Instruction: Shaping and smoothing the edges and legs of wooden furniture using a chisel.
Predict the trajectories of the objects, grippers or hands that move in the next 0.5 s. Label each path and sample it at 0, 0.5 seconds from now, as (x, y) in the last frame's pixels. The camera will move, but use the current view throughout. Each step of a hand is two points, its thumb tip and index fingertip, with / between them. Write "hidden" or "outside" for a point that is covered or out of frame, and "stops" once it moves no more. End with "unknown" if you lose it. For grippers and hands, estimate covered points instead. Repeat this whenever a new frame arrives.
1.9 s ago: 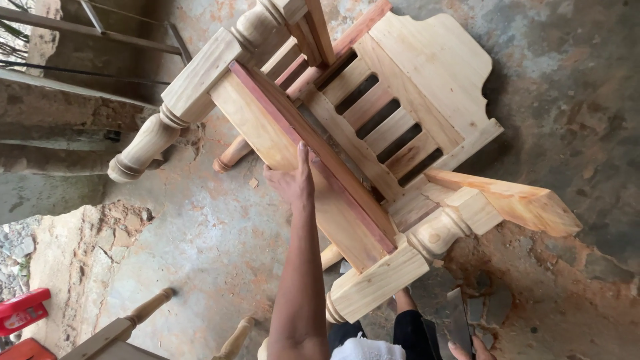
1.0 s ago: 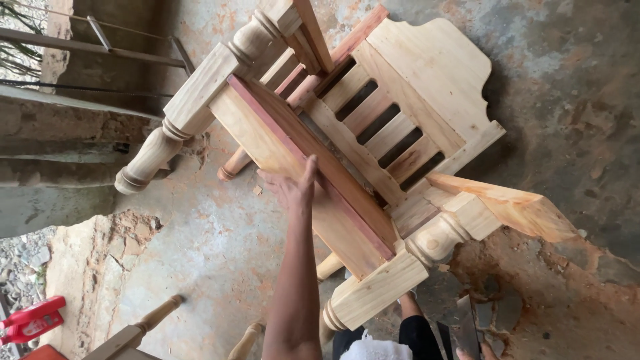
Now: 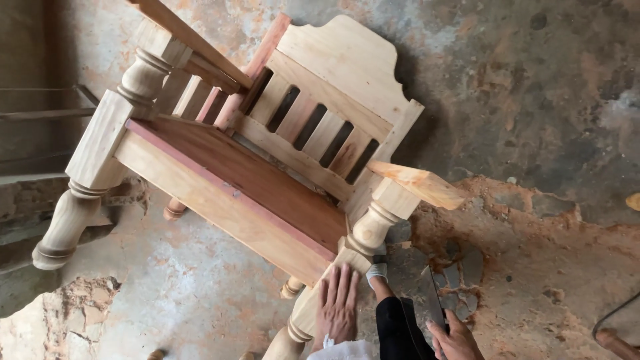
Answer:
wide steel chisel with wooden handle: (443, 322) outside
left hand: (352, 307)/(350, 272) (317, 330)/(284, 303)
right hand: (432, 321)/(431, 321) (446, 335)/(443, 325)

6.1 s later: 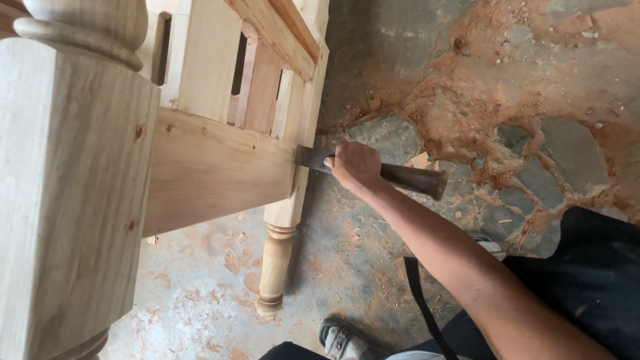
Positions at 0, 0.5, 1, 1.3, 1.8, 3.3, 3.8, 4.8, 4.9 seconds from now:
wide steel chisel with wooden handle: (372, 171) (367, 181) (365, 166) (360, 171) (376, 170) (363, 169) (363, 164) stops
right hand: (325, 161)/(348, 167) (314, 170)/(337, 173) (308, 157)/(334, 152) (297, 164)/(324, 155) (315, 166)/(340, 163) (303, 164)/(328, 160) (300, 153)/(318, 161) (320, 148)/(333, 153) (322, 147)/(330, 153)

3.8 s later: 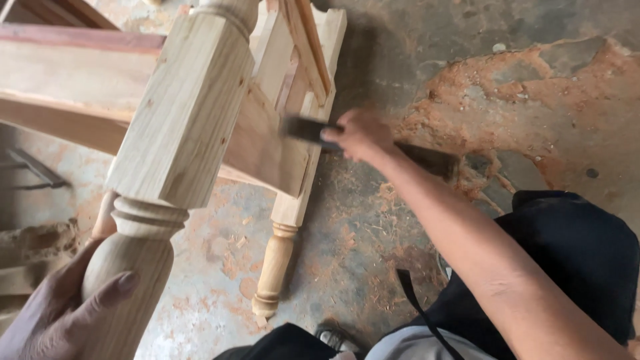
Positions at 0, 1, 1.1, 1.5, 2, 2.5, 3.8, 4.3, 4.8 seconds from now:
wide steel chisel with wooden handle: (370, 146) (366, 156) (363, 157) (365, 173) (364, 169) (368, 161) (366, 161) (384, 148) (384, 113)
left hand: (137, 281)/(118, 232) (122, 280)/(107, 237) (122, 278)/(105, 234) (119, 275)/(105, 232) (115, 278)/(106, 235) (122, 277)/(101, 233) (114, 282)/(103, 236) (217, 133)/(137, 26) (230, 82)/outside
right hand: (324, 135)/(336, 144) (334, 141)/(344, 147) (335, 141)/(341, 148) (332, 159)/(343, 168) (335, 154)/(336, 157) (329, 151)/(342, 147) (333, 154)/(337, 152) (365, 133)/(363, 131) (347, 106)/(358, 110)

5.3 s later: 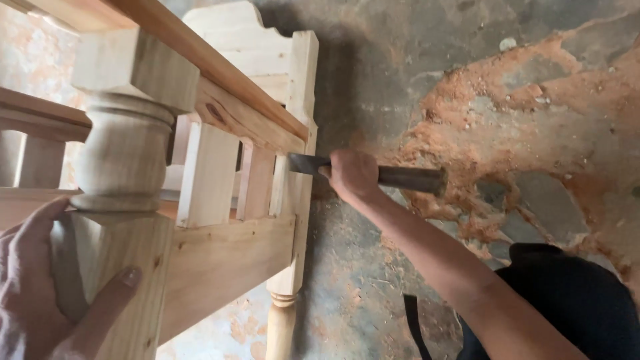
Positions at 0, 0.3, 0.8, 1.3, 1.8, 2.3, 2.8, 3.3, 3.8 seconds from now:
left hand: (131, 274)/(57, 201) (126, 275)/(63, 205) (129, 275)/(53, 203) (140, 281)/(52, 203) (148, 278)/(60, 204) (145, 278)/(56, 205) (141, 276)/(59, 203) (148, 270)/(64, 199) (143, 279)/(60, 202)
right hand: (320, 171)/(336, 171) (326, 167)/(344, 170) (313, 169)/(328, 168) (313, 162)/(331, 160) (303, 167)/(318, 167) (301, 158)/(317, 160) (315, 161)/(336, 155) (296, 169)/(315, 167) (330, 167)/(339, 173)

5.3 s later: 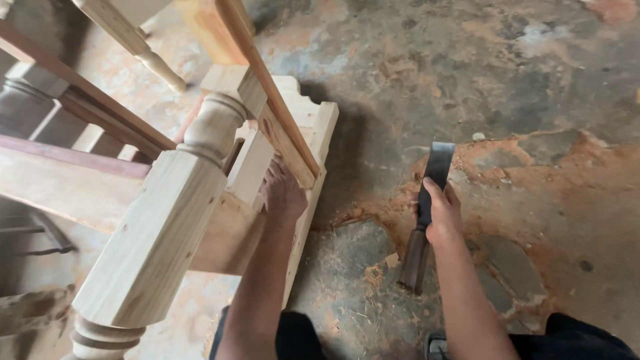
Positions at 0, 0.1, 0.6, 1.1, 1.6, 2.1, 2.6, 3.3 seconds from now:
wide steel chisel with wooden handle: (426, 215) (421, 218) (347, 236) (339, 224) (351, 193) (342, 202) (356, 186) (355, 190)
left hand: (305, 190)/(272, 158) (296, 196)/(282, 164) (292, 159)/(285, 160) (284, 193)/(269, 167) (227, 307)/(196, 288) (218, 238)/(218, 235) (213, 243)/(213, 238) (213, 241)/(219, 243)
right hand: (428, 181)/(430, 183) (420, 182)/(421, 185) (347, 197)/(339, 205) (334, 202)/(328, 207) (314, 172)/(323, 174) (315, 184)/(318, 184) (317, 170)/(327, 173) (324, 173)/(328, 172)

